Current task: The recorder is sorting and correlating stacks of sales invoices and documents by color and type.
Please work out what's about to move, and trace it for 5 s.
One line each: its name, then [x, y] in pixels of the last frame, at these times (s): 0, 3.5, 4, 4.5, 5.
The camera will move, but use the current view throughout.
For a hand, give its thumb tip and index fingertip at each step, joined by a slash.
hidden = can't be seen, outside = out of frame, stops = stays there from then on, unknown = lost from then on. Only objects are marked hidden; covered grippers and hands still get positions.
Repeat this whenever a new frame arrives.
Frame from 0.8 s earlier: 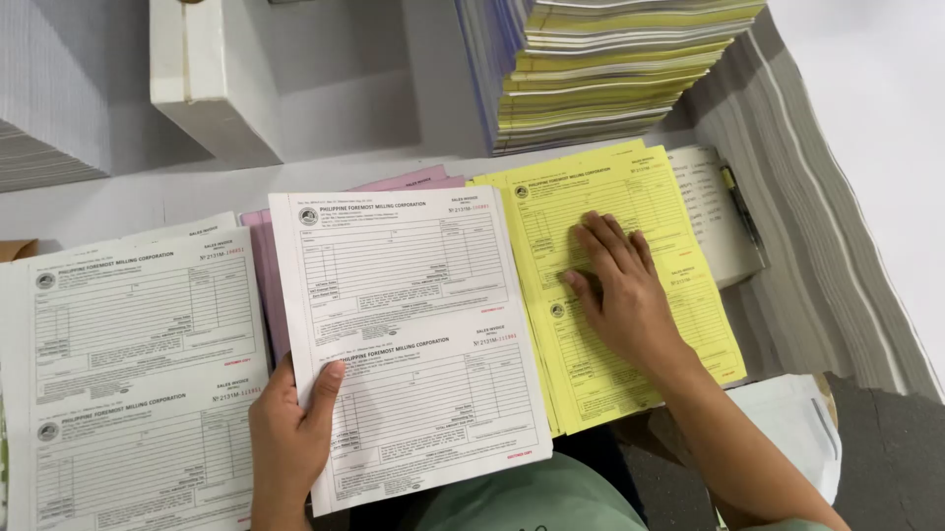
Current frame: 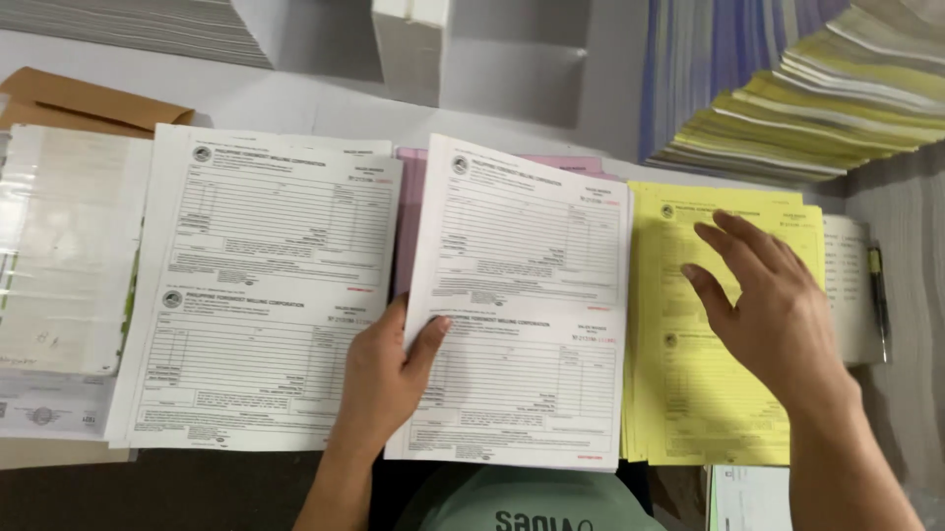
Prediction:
stack of collated white, pink and yellow invoices: [517, 310] hidden [591, 253] [494, 262] [543, 271]
gray four-panel printed sheet: [52, 403] outside [387, 245] [689, 172] [560, 273]
right hand: [691, 274]/[706, 235] outside unknown

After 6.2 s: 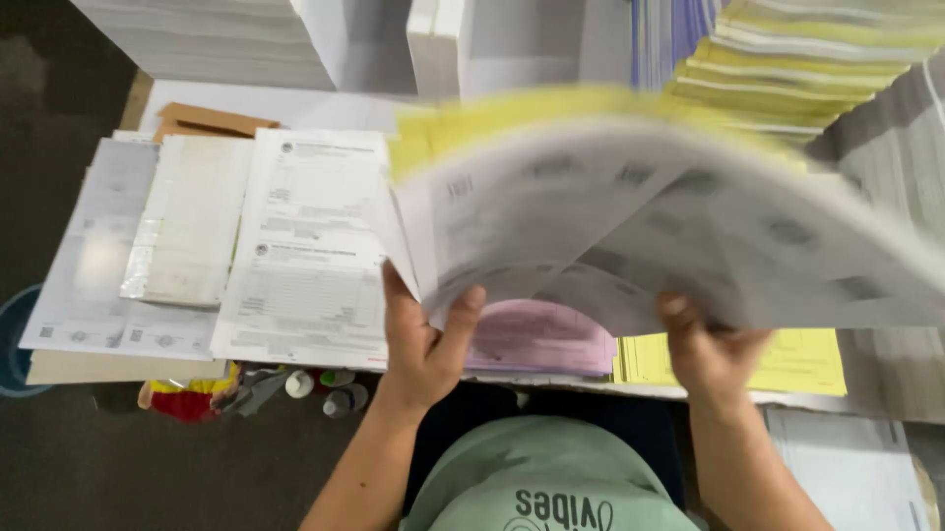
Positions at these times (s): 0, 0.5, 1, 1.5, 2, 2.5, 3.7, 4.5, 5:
stack of collated white, pink and yellow invoices: [620, 221] [612, 214] [622, 233] [638, 244] [623, 240] [596, 275] [537, 262] [527, 239] [527, 238]
gray four-panel printed sheet: [613, 243] [590, 232] [601, 256] [606, 258] [592, 254] [581, 282] [490, 215] [486, 195] [485, 193]
left hand: [472, 289]/[457, 247] [471, 290]/[450, 239] [469, 277]/[441, 234] [465, 298]/[466, 252] [470, 303]/[455, 242] [449, 281]/[418, 236] [574, 265]/[546, 244] [534, 241]/[542, 239] [531, 241]/[542, 240]
right hand: [662, 281]/[688, 264] [612, 292]/[638, 264] [625, 291]/[667, 257] [634, 294]/[656, 276] [621, 307]/[660, 269] [626, 301]/[638, 284] [585, 277]/[563, 234] [616, 107]/[597, 122] [619, 114]/[599, 129]

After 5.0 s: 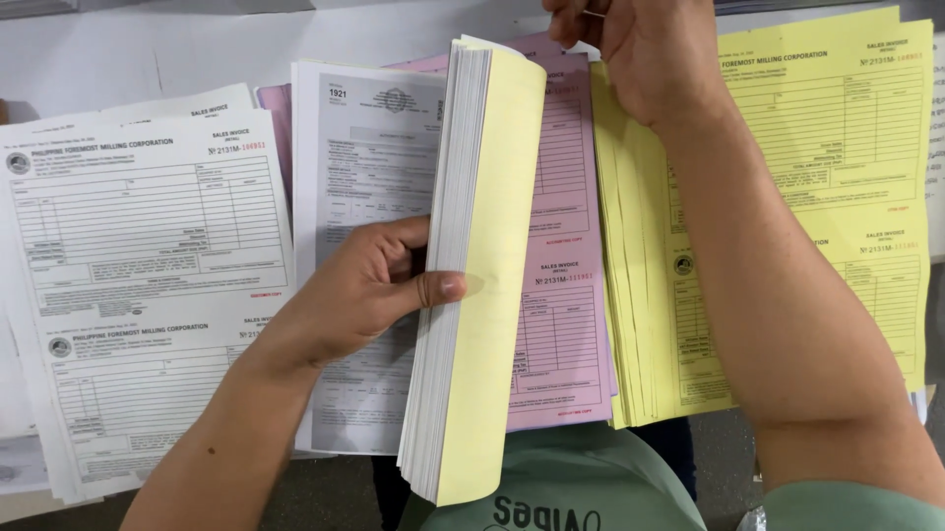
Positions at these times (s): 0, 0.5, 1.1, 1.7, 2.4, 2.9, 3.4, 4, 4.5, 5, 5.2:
stack of collated white, pink and yellow invoices: [461, 265] [464, 265] [458, 274] [465, 282] [465, 265] [462, 270] [469, 276] [471, 281] [479, 315] [492, 314] [515, 318]
gray four-panel printed sheet: [374, 199] [377, 196] [372, 204] [373, 201] [375, 187] [366, 196] [378, 210] [387, 214] [402, 220] [403, 253] [441, 244]
left hand: [464, 287]/[488, 250] [467, 286]/[488, 251] [469, 290]/[492, 258] [470, 289]/[493, 254] [464, 278]/[482, 244] [460, 273]/[477, 238] [485, 276]/[489, 217] [496, 283]/[489, 231] [478, 298]/[474, 250] [501, 315]/[497, 259] [529, 320]/[522, 258]
right hand: outside outside outside outside outside [586, 20]/[598, 6] [588, 132]/[597, 67] outside [573, 5]/[567, 3] [602, 20]/[586, 56] [635, 23]/[616, 67]

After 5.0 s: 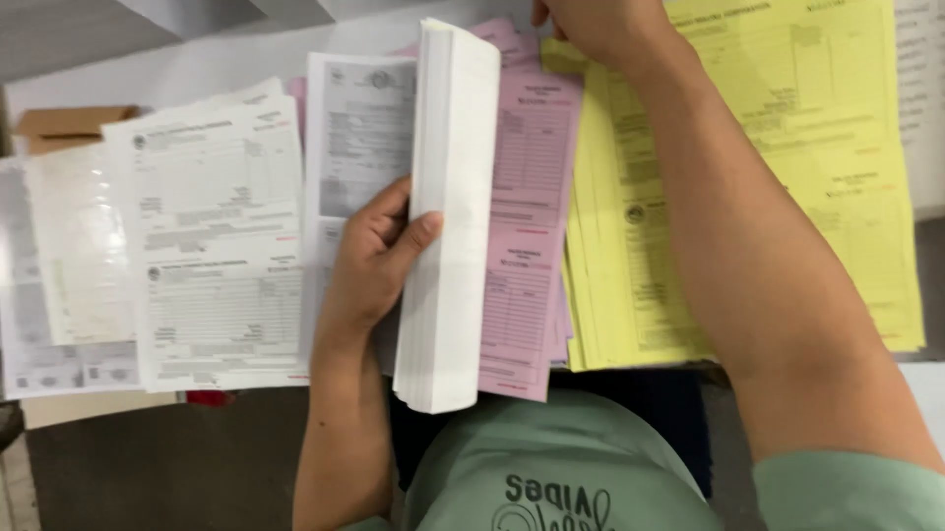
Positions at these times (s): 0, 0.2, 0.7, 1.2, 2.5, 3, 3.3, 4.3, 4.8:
stack of collated white, pink and yellow invoices: [443, 221] [457, 219] [470, 225] stops
gray four-panel printed sheet: [362, 170] [381, 156] [395, 156] [398, 152] [404, 150] stops
left hand: [440, 214]/[450, 182] [457, 212]/[466, 177] [466, 213]/[471, 175] [464, 210]/[474, 177] [465, 209]/[478, 185] [464, 206]/[480, 189] [460, 203]/[479, 189] [458, 207]/[478, 190] [464, 211]/[474, 180]
right hand: outside/[536, 23] outside/[555, 23] outside/[562, 26] outside/[562, 23] outside/[557, 11] outside/[561, 20] outside outside/[555, 5] outside/[557, 21]

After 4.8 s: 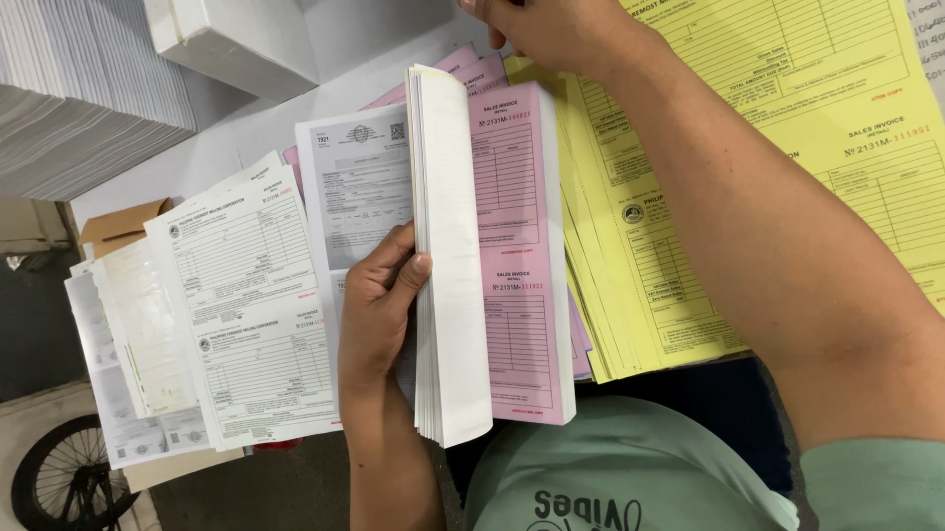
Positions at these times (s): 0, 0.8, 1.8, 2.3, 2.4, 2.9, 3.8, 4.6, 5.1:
stack of collated white, pink and yellow invoices: [443, 258] [443, 259] [443, 258] [440, 259] [438, 258] [464, 257] [474, 253] [471, 255] [466, 261]
gray four-panel printed sheet: [363, 207] [364, 207] [362, 205] [355, 206] [361, 208] [406, 247] [415, 242] [398, 226] [391, 234]
left hand: [427, 253]/[438, 218] [427, 252]/[439, 220] [427, 251]/[440, 218] [428, 254]/[411, 198] [430, 257]/[443, 232] [550, 289]/[504, 244] [551, 278]/[511, 237] [504, 285]/[488, 245] [513, 287]/[491, 249]
right hand: outside/[491, 41] outside/[489, 38] outside/[487, 34] outside/[484, 29] outside/[481, 24] outside/[469, 2] outside outside outside/[469, 5]

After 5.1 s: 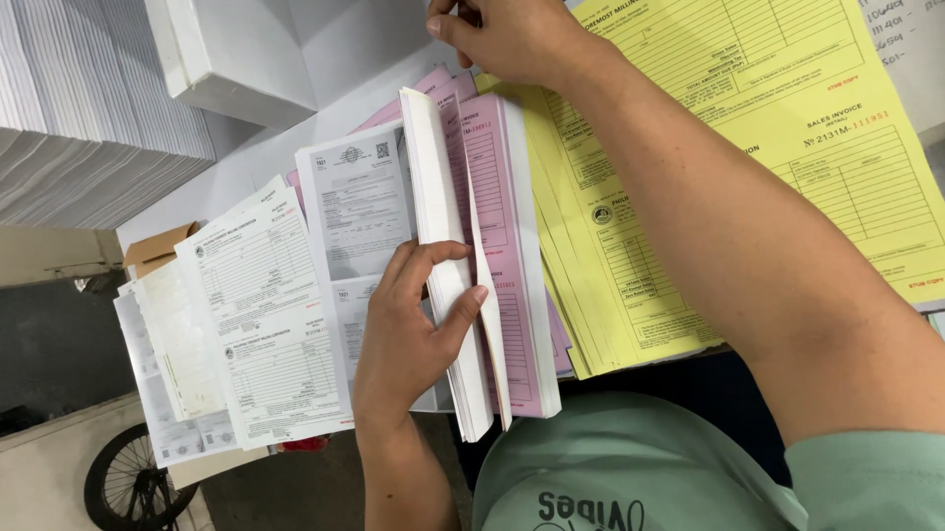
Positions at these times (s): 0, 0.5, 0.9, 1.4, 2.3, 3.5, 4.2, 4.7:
stack of collated white, pink and yellow invoices: [440, 265] [441, 266] [445, 262] [444, 259] [445, 261] [444, 258] [412, 268] [419, 288]
gray four-panel printed sheet: [369, 243] [370, 244] [379, 244] [380, 242] [380, 243] [383, 242] [398, 269] [419, 280]
left hand: [484, 288]/[465, 254] [495, 297]/[465, 254] [442, 263]/[454, 224] [439, 260]/[452, 229] [432, 263]/[456, 239] [430, 264]/[454, 235] [494, 293]/[462, 228] [519, 303]/[473, 240]
right hand: [434, 20]/[441, 32] [432, 20]/[440, 32] [435, 19]/[443, 33] [435, 18]/[444, 34] [432, 18]/[442, 34] [434, 19]/[444, 36] [404, 15]/[427, 35] [431, 91]/[448, 77]

